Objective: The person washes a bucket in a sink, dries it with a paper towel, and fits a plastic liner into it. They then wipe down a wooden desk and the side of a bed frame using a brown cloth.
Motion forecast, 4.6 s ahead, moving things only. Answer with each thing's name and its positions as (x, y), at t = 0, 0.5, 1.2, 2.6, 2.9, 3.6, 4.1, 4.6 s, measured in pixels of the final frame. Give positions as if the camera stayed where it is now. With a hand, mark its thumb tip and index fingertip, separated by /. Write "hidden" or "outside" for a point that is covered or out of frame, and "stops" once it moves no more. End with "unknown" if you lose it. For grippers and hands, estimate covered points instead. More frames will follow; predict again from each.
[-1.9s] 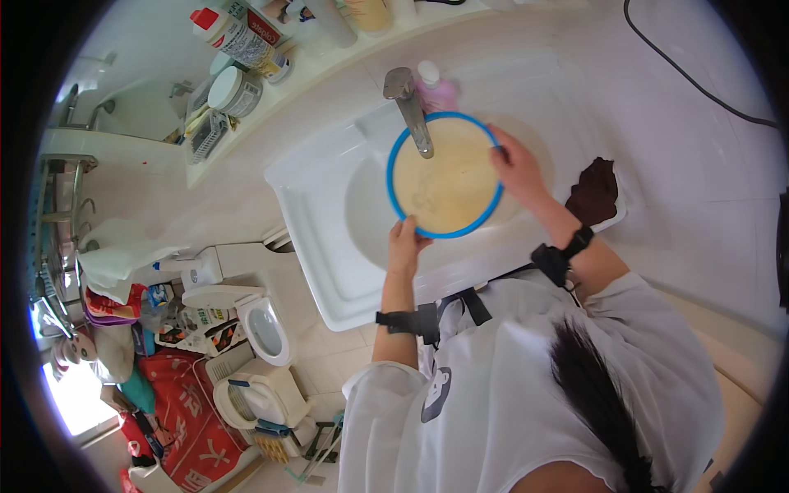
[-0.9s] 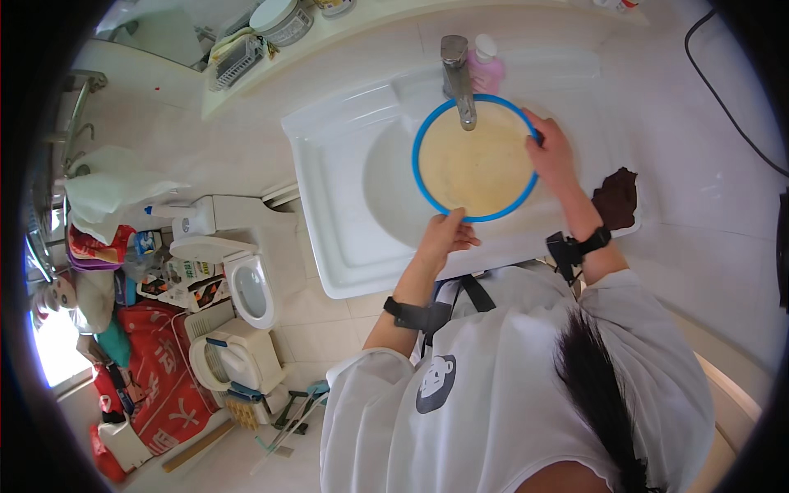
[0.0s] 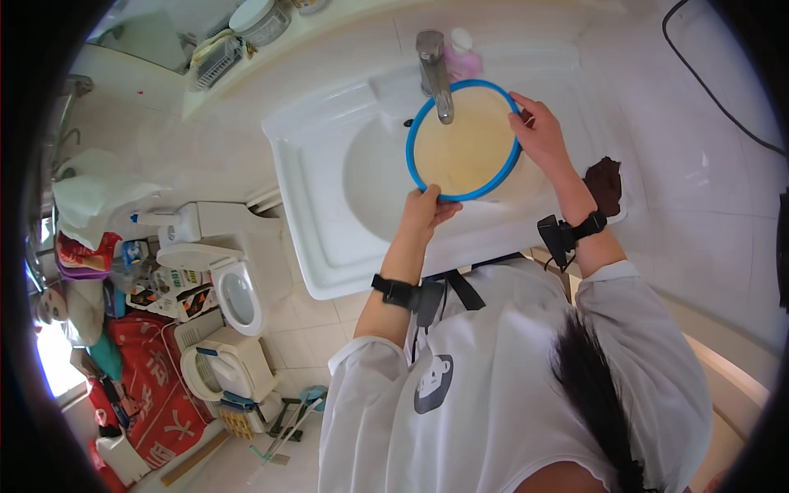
cream bucket with blue rim: (465, 142) (422, 153) (431, 161) (340, 200) (364, 220) (550, 207) (586, 211) (594, 209)
left hand: (437, 185)/(444, 191) (392, 177)/(367, 175) (387, 185)/(359, 172) (300, 264)/(287, 247) (324, 271)/(330, 259) (483, 244)/(490, 251) (514, 247)/(513, 252) (514, 239)/(513, 249)
right hand: (511, 117)/(512, 95) (483, 93)/(476, 59) (444, 91)/(424, 75) (404, 149)/(393, 111) (416, 196)/(399, 176) (471, 193)/(473, 194) (475, 179)/(483, 182) (498, 175)/(505, 180)

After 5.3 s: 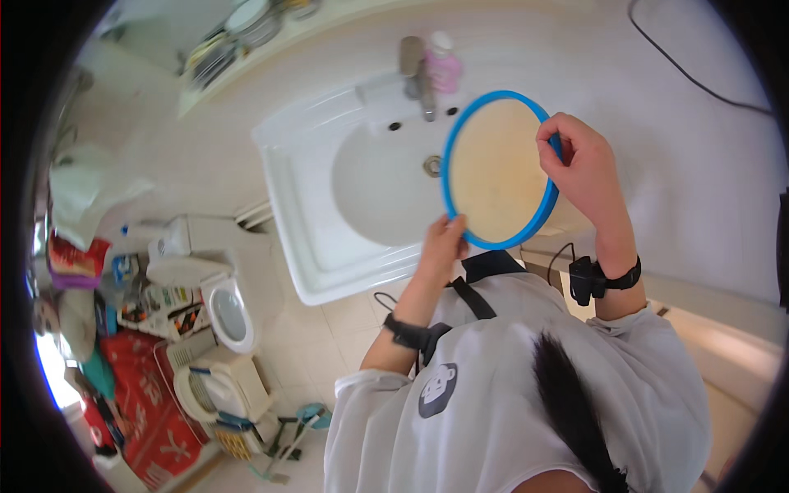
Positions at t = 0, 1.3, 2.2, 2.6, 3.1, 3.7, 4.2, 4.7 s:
cream bucket with blue rim: (505, 170) (574, 132) (600, 244) (632, 363) (678, 381) (736, 288) (727, 183) (680, 80)
left hand: (463, 215)/(469, 223) (475, 171)/(469, 167) (516, 232)/(516, 232) (608, 333)/(600, 334) (676, 354)/(670, 354) (732, 272)/(728, 267) (726, 178)/(720, 171) unknown
right hand: (543, 147)/(545, 143) (646, 185)/(658, 165) (641, 289)/(650, 275) (641, 396)/(647, 390) (674, 407)/(679, 406) (736, 315)/(737, 315) (731, 203)/(730, 197) (700, 94)/(694, 89)

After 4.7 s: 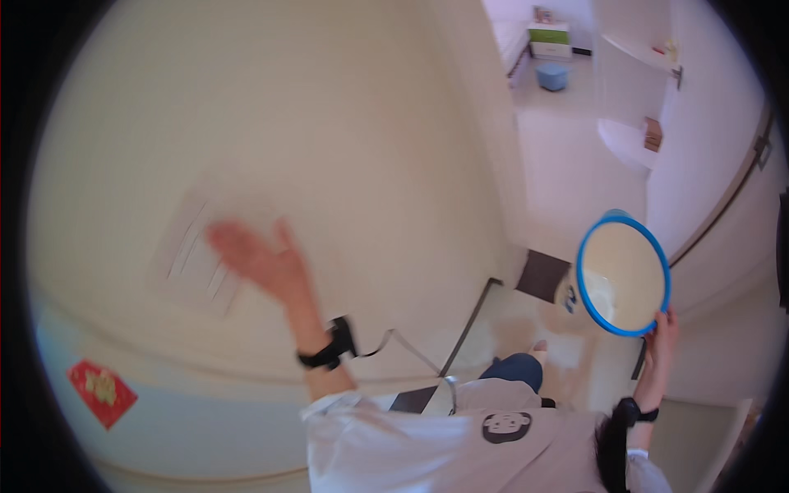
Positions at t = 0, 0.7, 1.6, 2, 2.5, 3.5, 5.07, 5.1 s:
cream bucket with blue rim: (620, 275) (579, 127) (531, 52) (499, 38) (446, 28) (376, 46) (306, 83) (306, 83)
left hand: (279, 218)/(222, 221) (550, 126)/(548, 112) (516, 58)/(512, 62) (486, 44)/(486, 49) (437, 34)/(439, 37) (368, 52)/(370, 52) (303, 81)/(303, 84) (303, 82)/(303, 84)
right hand: (656, 310)/(660, 300) (612, 132)/(614, 132) (552, 51)/(554, 50) (516, 33)/(516, 33) (458, 22)/(457, 23) (384, 40)/(384, 41) (307, 87)/(307, 88) (307, 88)/(307, 89)

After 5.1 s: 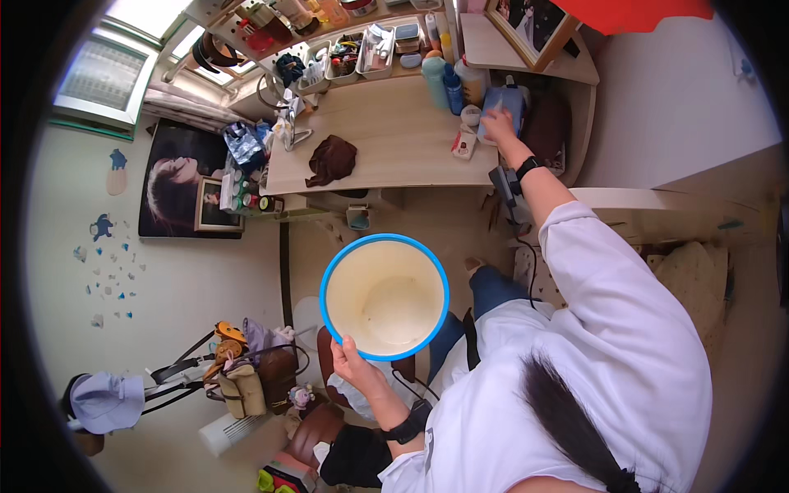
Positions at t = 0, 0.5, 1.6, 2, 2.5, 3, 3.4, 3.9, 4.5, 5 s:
cream bucket with blue rim: (385, 297) (381, 257) (322, 258) (315, 245) (295, 266) (295, 261) (306, 250) (305, 256) (308, 253) (308, 272)
white paper towel: (498, 106) (494, 89) (332, 242) (327, 248) (321, 254) (317, 259) (349, 240) (331, 260) (323, 282) (348, 249)
left hand: (346, 339)/(346, 328) (337, 292)/(347, 303) (280, 300)/(289, 313) (291, 290)/(281, 285) (325, 244)/(320, 231) (330, 271)/(324, 260) (356, 269)/(353, 254) (333, 283)/(331, 279) (327, 300)/(327, 297) (345, 256)/(344, 249)
right hand: (480, 120)/(484, 114) (504, 66)/(492, 58) (375, 258)/(376, 262) (369, 261)/(362, 227) (362, 275)/(338, 236) (360, 268)/(340, 232) (367, 256)/(348, 220) (369, 260)/(350, 226) (371, 257)/(352, 224) (372, 275)/(348, 240)

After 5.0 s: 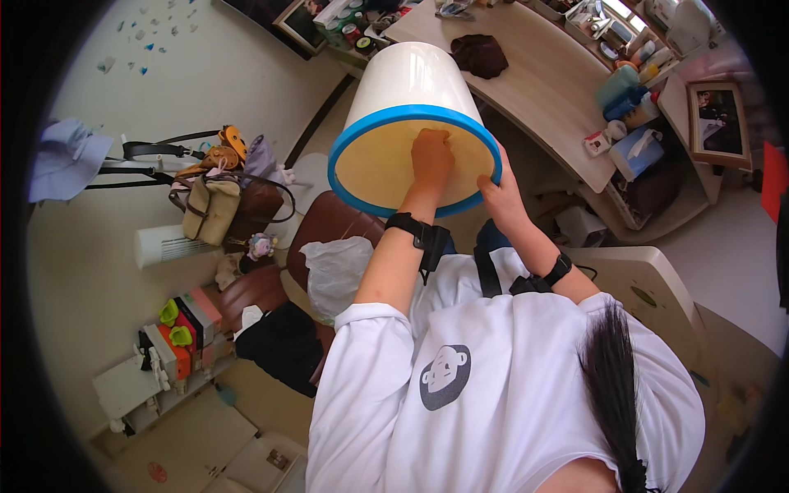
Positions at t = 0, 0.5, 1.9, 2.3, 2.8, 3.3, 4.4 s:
cream bucket with blue rim: (414, 128) (421, 141) (413, 118) (413, 113) (388, 101) (405, 119) (400, 149)
white paper towel: (449, 138) (397, 129) (439, 135) (463, 126) (457, 127) (452, 128) (427, 107)
left hand: (446, 142)/(449, 135) (419, 141)/(417, 141) (425, 129)/(426, 99) (489, 128)/(465, 112) (439, 173)/(435, 153) (463, 162)/(469, 147) (421, 118)/(421, 116)
right hand: (481, 181)/(483, 132) (486, 185)/(483, 142) (479, 177)/(484, 131) (467, 170)/(482, 125) (441, 151)/(475, 100) (470, 130)/(480, 98) (465, 173)/(460, 136)

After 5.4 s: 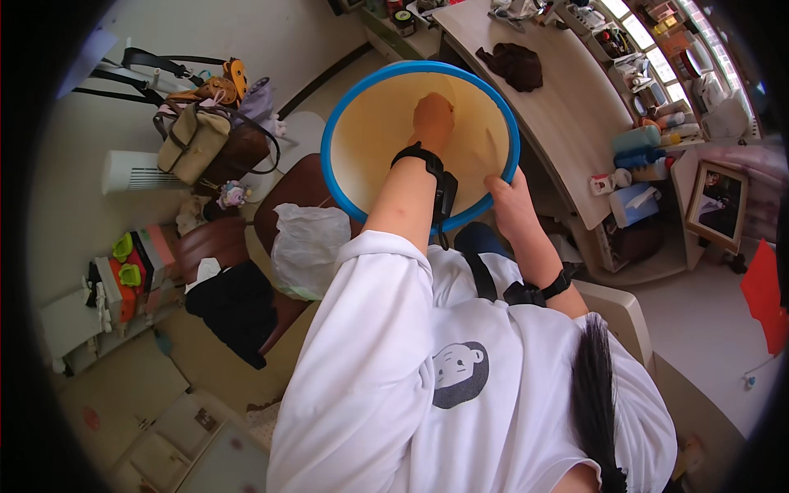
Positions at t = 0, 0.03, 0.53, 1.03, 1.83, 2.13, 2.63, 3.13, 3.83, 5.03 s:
cream bucket with blue rim: (420, 145) (420, 146) (420, 133) (419, 140) (422, 150) (418, 154) (416, 156) (429, 147) (443, 137) (454, 132)
white paper towel: (443, 91) (443, 96) (444, 102) (444, 109) (412, 75) (434, 89) (450, 122) (431, 113) (402, 99) (453, 181)
left hand: (447, 109)/(444, 107) (446, 113)/(443, 111) (403, 81)/(400, 77) (443, 114)/(441, 111) (416, 72)/(413, 72) (436, 87)/(431, 83) (437, 132)/(440, 126) (408, 107)/(407, 100) (405, 125)/(402, 119) (454, 183)/(454, 178)
right hand: (483, 177)/(477, 152) (484, 177)/(478, 152) (489, 175)/(489, 134) (487, 185)/(485, 141) (486, 182)/(480, 155) (483, 187)/(475, 152) (486, 180)/(480, 140) (494, 172)/(499, 128) (504, 176)/(508, 134) (505, 163)/(517, 133)

